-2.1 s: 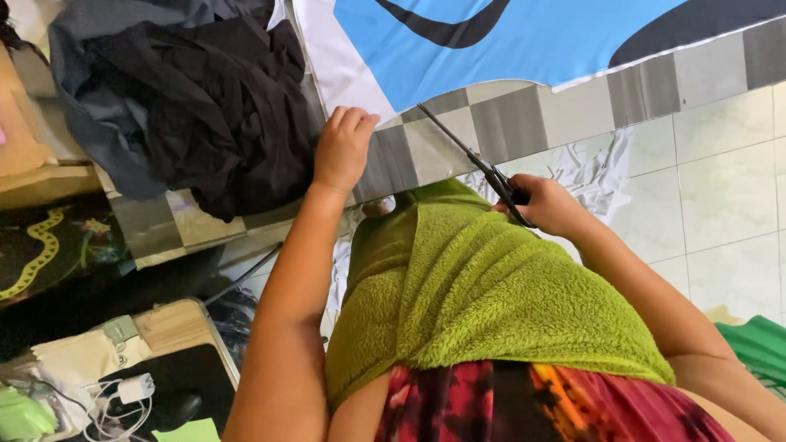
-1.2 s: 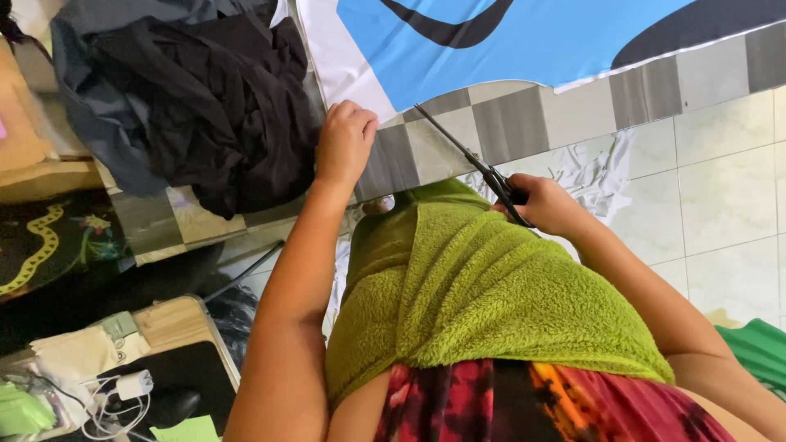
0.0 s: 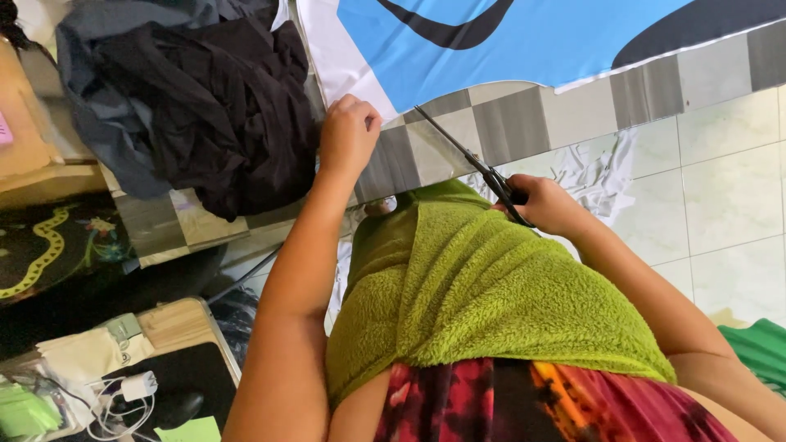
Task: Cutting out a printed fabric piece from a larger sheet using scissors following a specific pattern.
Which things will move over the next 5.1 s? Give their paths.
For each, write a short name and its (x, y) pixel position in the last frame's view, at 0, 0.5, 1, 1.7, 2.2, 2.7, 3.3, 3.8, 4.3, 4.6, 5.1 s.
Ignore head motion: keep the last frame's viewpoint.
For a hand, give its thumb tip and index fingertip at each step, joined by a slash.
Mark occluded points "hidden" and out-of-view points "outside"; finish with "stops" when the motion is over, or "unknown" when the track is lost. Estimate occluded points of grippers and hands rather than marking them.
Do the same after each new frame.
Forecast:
black-handled scissors: (486, 173) (486, 173) (487, 172) (487, 170) (487, 170) (485, 169) (483, 193) (455, 201) (447, 196) (440, 174) (428, 151)
blue printed jersey fabric: (540, 41) (540, 40) (541, 40) (541, 39) (541, 38) (540, 38) (551, 25) (551, 25) (534, 41) (531, 35) (533, 28)
long white fabric strip: hidden hidden hidden hidden hidden hidden (359, 86) (340, 56) (343, 60) (338, 58) (335, 61)
left hand: (373, 118)/(373, 123) (379, 126)/(375, 125) (375, 116)/(373, 120) (374, 115)/(374, 118) (374, 108)/(371, 112) (379, 118)/(376, 121) (325, 54)/(323, 52) (380, 121)/(374, 105) (382, 117)/(379, 116) stops
right hand: (494, 214)/(501, 202) (494, 215)/(502, 202) (495, 213)/(501, 201) (494, 210)/(502, 200) (494, 210)/(501, 198) (495, 210)/(501, 200) (494, 224)/(506, 223) (461, 232)/(474, 240) (447, 221)/(453, 236) (443, 197)/(448, 207) (432, 178)/(444, 191)

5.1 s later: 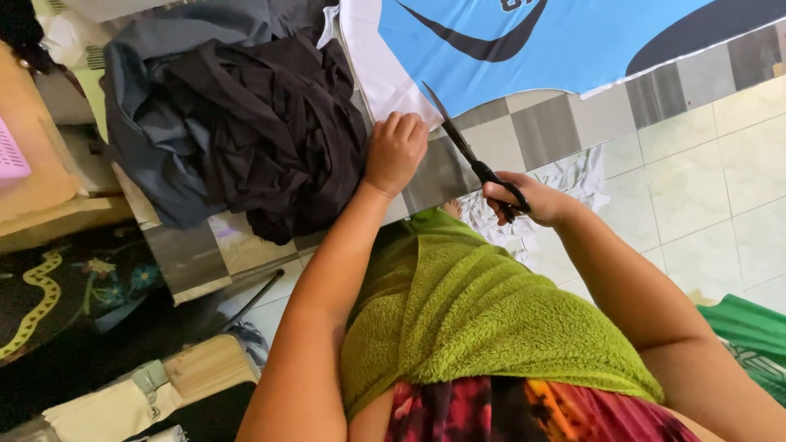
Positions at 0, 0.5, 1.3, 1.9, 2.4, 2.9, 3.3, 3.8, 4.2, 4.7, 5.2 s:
black-handled scissors: (474, 162) (477, 164) (468, 146) (452, 127) (446, 125) (435, 111) (429, 100) (422, 95) (410, 76) stops
blue printed jersey fabric: (571, 44) (565, 46) (574, 36) (573, 24) (572, 17) (570, 12) (570, 9) (567, 8) (569, 5) outside outside
long white fabric strip: (383, 80) (382, 78) (386, 76) (384, 79) (382, 77) (382, 78) (382, 79) (381, 87) (381, 86) (393, 93) (405, 104)
left hand: (424, 131)/(424, 129) (423, 129)/(421, 127) (429, 130)/(427, 128) (427, 131)/(423, 133) (425, 133)/(421, 136) (428, 137)/(422, 137) (424, 145)/(420, 144) (425, 149)/(420, 148) (425, 150)/(419, 151) (446, 161)/(442, 159) (463, 175)/(459, 172)
right hand: (482, 187)/(490, 199) (480, 193)/(494, 199) (470, 172)/(485, 183) (460, 148)/(472, 166) (453, 151)/(469, 168) (439, 129)/(454, 149) (432, 119)/(450, 139) (422, 117)/(443, 133) (409, 91)/(429, 117) (407, 82)/(425, 109) (411, 89)/(432, 110)

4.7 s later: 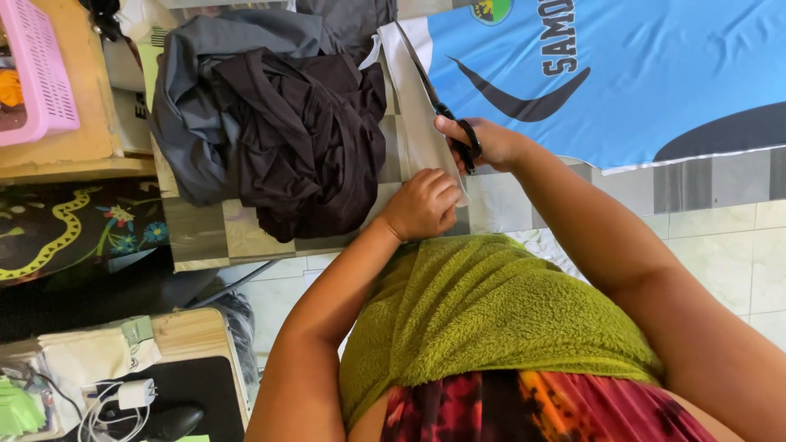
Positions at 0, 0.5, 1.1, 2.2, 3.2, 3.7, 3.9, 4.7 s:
black-handled scissors: (440, 107) (441, 110) (441, 114) (672, 121) (766, 94) (623, 208) (545, 256) (497, 243)
blue printed jersey fabric: (617, 81) (616, 79) (617, 87) (597, 112) (636, 127) (639, 145) (598, 155) (598, 155)
long white fabric strip: (420, 129) (429, 141) (438, 159) hidden hidden hidden hidden hidden
small white fabric scrap: hidden hidden hidden (419, 58) (498, 131) (491, 125) stops
left hand: (455, 204)/(452, 201) (468, 221)/(465, 217) (476, 236)/(471, 233) (388, 278)/(384, 280) (497, 135)/(502, 129) (473, 110)/(467, 106) (471, 112)/(469, 95) (477, 123)/(477, 106)
right hand: (436, 121)/(450, 147) (439, 127)/(456, 149) (437, 127)/(454, 149) (621, 147)/(664, 156) (720, 136)/(779, 117) (585, 256)/(620, 236) (531, 291)/(537, 283) (501, 261)/(487, 276)

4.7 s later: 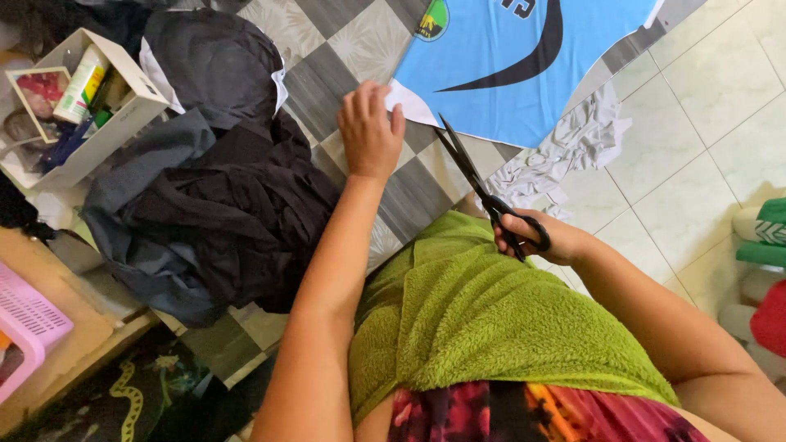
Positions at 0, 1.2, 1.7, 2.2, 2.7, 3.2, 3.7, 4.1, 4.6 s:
black-handled scissors: (488, 199) (463, 165) (463, 168) (459, 154) (458, 145) (468, 136) (455, 115) (462, 118) (451, 102)
blue printed jersey fabric: (528, 59) (522, 60) (519, 60) (522, 49) (543, 24) outside outside outside outside
small white fabric scrap: (411, 104) (406, 95) (403, 97) (404, 96) (400, 100) (397, 101) (392, 100) stops
left hand: (399, 106)/(388, 92) (386, 93)/(381, 83) (382, 97)/(378, 86) (380, 98)/(393, 94) (376, 99)/(389, 88) (389, 101)/(382, 88) stops
right hand: (500, 215)/(498, 233) (474, 187)/(474, 205) (470, 195)/(481, 206) (462, 176)/(474, 195) (462, 170)/(480, 188) (476, 169)/(496, 179) (465, 145)/(487, 158) (474, 148)/(496, 153) (455, 127)/(478, 138)

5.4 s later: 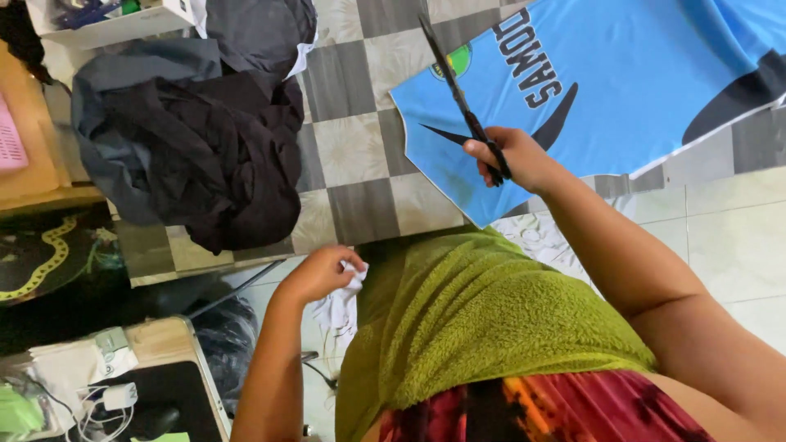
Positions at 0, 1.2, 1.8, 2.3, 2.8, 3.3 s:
black-handled scissors: (468, 114) outside outside outside stops
blue printed jersey fabric: (602, 92) (637, 66) (745, 42) (657, 56) (638, 65) (665, 79)
left hand: (351, 277)/(363, 272) (429, 136)/(425, 82) (584, 174)/(588, 165) (563, 136)/(561, 134) (565, 130)/(563, 133) (568, 192)/(568, 175)
right hand: (463, 146)/(482, 160) (750, 227)/(761, 247) outside outside outside outside

